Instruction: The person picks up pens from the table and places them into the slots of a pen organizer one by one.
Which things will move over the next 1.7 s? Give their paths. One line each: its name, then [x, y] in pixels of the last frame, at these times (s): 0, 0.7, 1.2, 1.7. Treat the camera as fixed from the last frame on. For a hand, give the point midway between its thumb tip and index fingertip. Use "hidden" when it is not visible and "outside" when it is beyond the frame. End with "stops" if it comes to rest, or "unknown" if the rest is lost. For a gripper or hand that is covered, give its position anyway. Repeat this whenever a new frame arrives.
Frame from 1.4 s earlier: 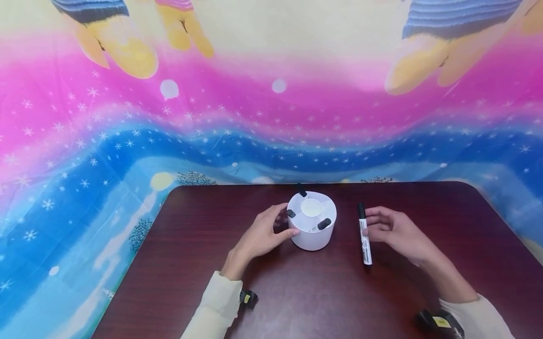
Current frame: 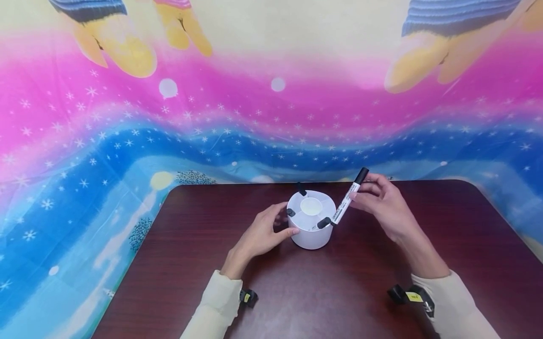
white marker with black cap: [350, 197] [344, 198] [340, 202] [336, 207]
right hand: [358, 187] [352, 188] [349, 191] [344, 195]

